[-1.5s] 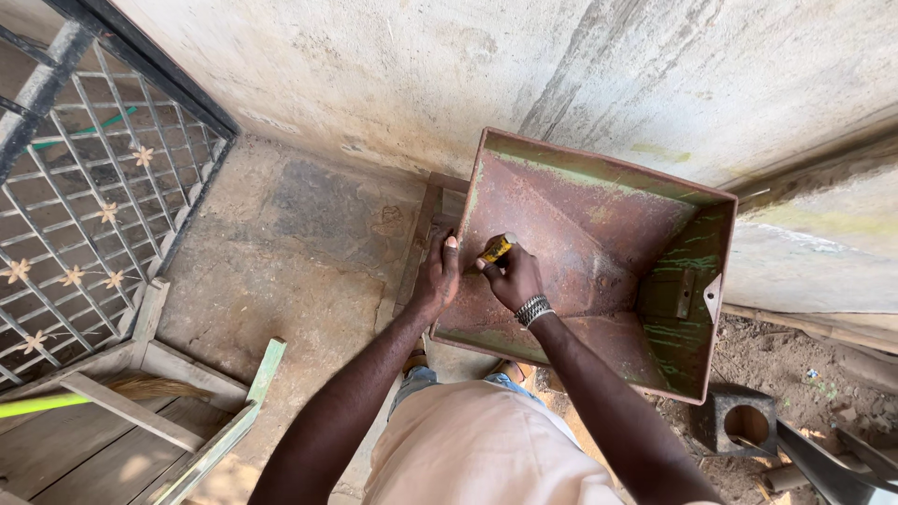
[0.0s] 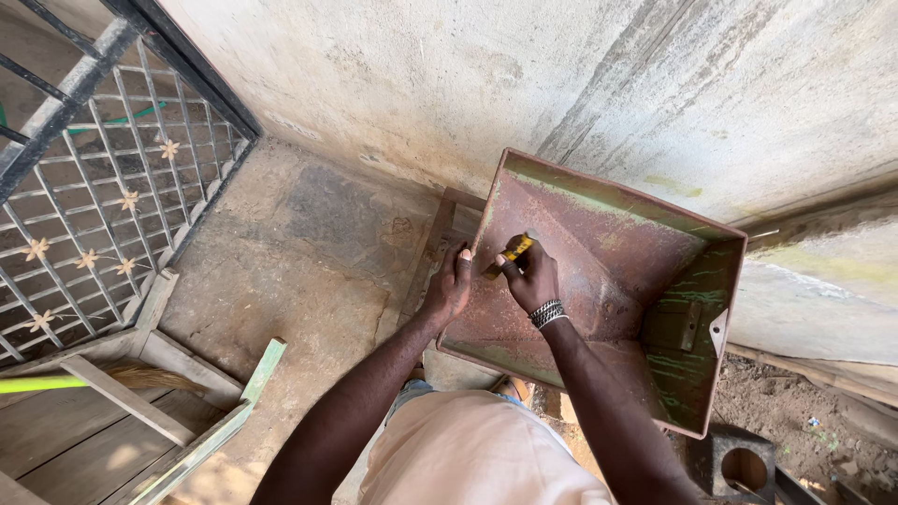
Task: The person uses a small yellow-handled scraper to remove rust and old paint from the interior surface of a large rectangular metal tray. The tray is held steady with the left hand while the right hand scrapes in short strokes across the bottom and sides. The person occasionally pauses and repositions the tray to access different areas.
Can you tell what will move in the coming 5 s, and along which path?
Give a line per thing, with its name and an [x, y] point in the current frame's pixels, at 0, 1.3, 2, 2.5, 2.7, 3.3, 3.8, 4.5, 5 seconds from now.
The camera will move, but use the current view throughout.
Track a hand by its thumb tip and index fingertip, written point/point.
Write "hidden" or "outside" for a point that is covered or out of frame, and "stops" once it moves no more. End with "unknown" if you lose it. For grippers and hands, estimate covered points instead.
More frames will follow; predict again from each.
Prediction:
yellow-handled scraper: [512, 252] [520, 240] [517, 231] [520, 221] [525, 218] [520, 227] [535, 229] [535, 234] [541, 238]
right hand: [500, 257]/[515, 246] [512, 249]/[527, 239] [510, 239]/[525, 227] [509, 231]/[521, 220] [512, 224]/[525, 213] [512, 238]/[527, 229] [520, 232]/[530, 225] [522, 241]/[536, 233] [522, 245]/[534, 238]

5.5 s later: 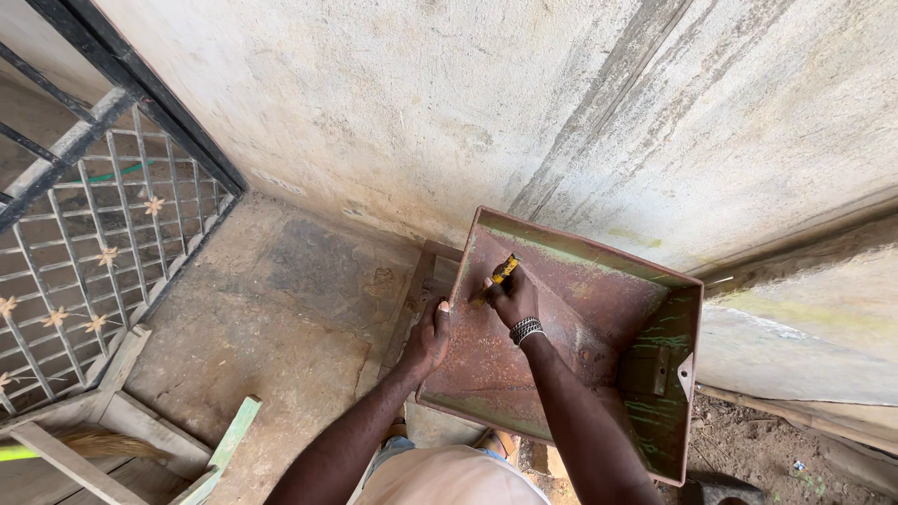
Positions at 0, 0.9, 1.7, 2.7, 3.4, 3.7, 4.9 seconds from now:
yellow-handled scraper: [501, 272] [514, 281] [523, 293] [509, 293] stops
right hand: [491, 281]/[504, 275] [506, 289]/[518, 283] [512, 293]/[522, 287] [498, 305]/[509, 297] [496, 301]/[510, 292] stops

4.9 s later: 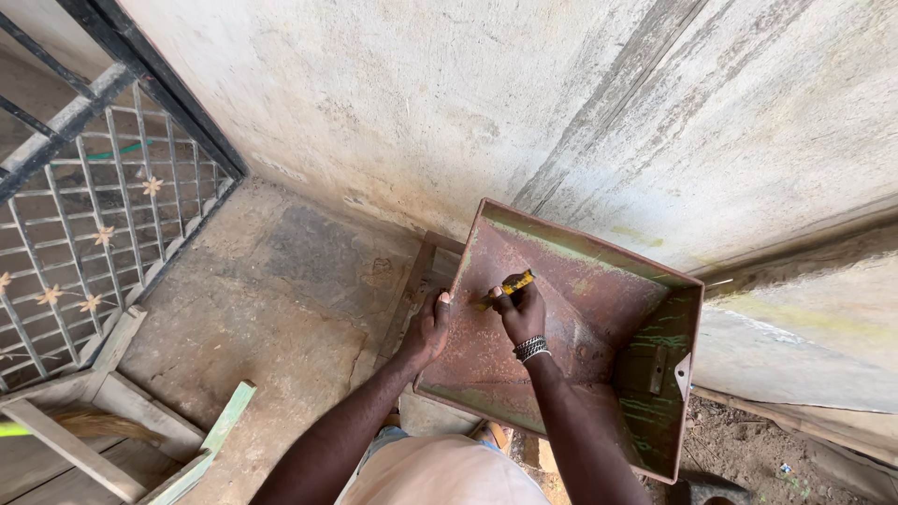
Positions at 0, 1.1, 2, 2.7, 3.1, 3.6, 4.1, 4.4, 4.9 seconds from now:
yellow-handled scraper: [511, 285] [509, 268] [509, 255] [520, 232] [527, 228] [520, 229] [539, 242] [553, 244] [546, 246]
right hand: [498, 287]/[507, 281] [498, 274]/[511, 269] [499, 261]/[509, 255] [508, 233]/[518, 230] [515, 229]/[526, 228] [513, 227]/[524, 226] [531, 243]/[545, 240] [538, 239]/[550, 237] [537, 245]/[552, 240]

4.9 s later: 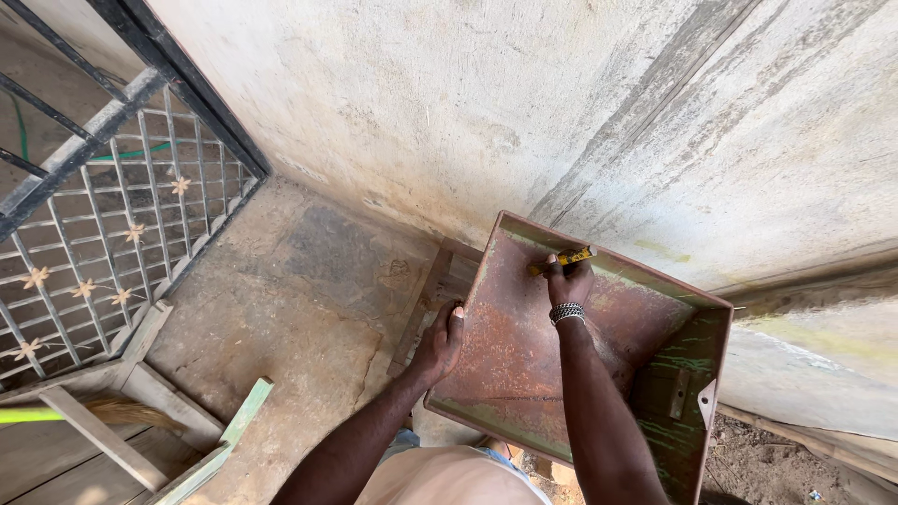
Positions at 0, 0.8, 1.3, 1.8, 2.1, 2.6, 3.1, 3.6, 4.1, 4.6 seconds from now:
yellow-handled scraper: [564, 260] [560, 256] [563, 260] [579, 263] [587, 273] [580, 271] [581, 270] [584, 271] [586, 277] [576, 275]
right hand: [556, 258]/[571, 254] [547, 256]/[563, 255] [553, 261]/[570, 260] [563, 267]/[578, 265] [564, 269]/[580, 266] [566, 270]/[580, 270] [567, 271]/[577, 272] [573, 266]/[581, 270] [574, 268]/[576, 270] [564, 264]/[572, 266]

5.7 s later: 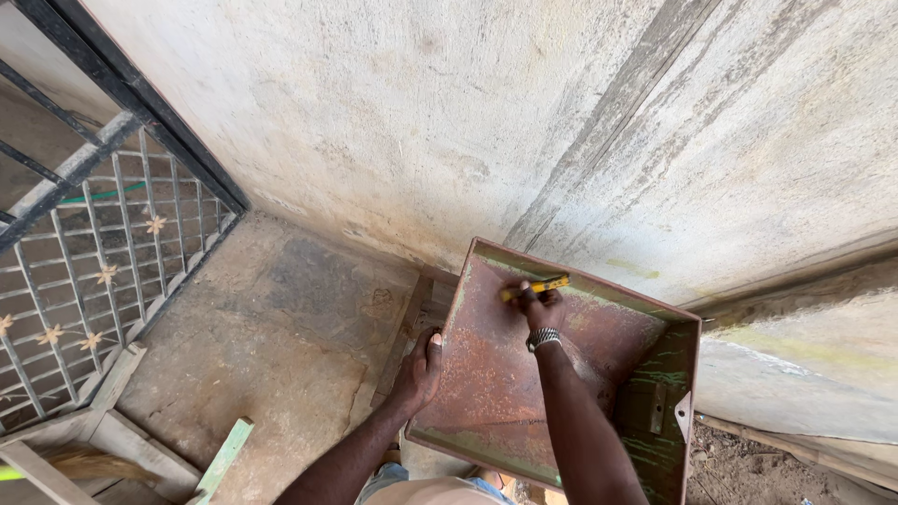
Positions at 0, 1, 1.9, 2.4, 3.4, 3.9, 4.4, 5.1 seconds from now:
yellow-handled scraper: [536, 288] [532, 293] [513, 309] [518, 312] [531, 324] [592, 349] [538, 351] outside
large rusty metal tray: [556, 376] [559, 375] [561, 375] [560, 374] [558, 364] [557, 365] [560, 363] [276, 449]
left hand: [437, 339]/[435, 330] [438, 336]/[438, 328] [436, 333]/[436, 325] [437, 333]/[437, 327] [439, 334]/[439, 325] [436, 333]/[436, 324] [439, 332]/[438, 325] [228, 461]/[232, 473]
right hand: [530, 285]/[533, 287] [524, 290]/[526, 292] [505, 308]/[507, 309] [503, 312]/[503, 310] [520, 330]/[523, 330] [583, 339]/[588, 343] [538, 348]/[544, 348] outside

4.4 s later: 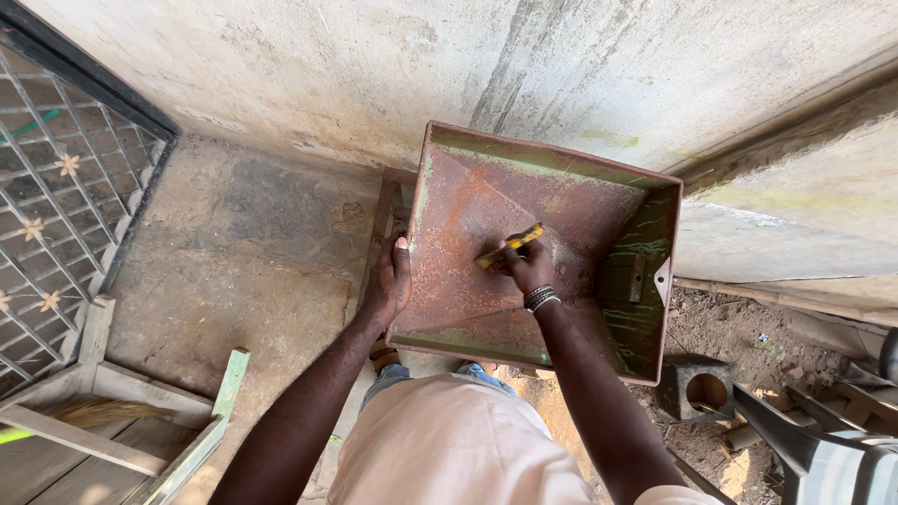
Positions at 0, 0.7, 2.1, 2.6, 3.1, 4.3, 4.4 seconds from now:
yellow-handled scraper: [511, 245] [185, 449] [494, 239] [500, 240] [503, 240] [479, 243] [478, 239]
large rusty metal tray: [533, 252] [258, 384] [533, 254] [531, 256] [531, 257] [535, 251] [534, 250]
left hand: [401, 241]/[401, 235] [207, 403]/[218, 413] [394, 241]/[396, 231] stops
right hand: [510, 243]/[517, 242] [207, 468]/[220, 442] [481, 247]/[511, 207] [484, 249]/[516, 212] [485, 249]/[515, 209] [470, 249]/[500, 212] [470, 247]/[502, 210]

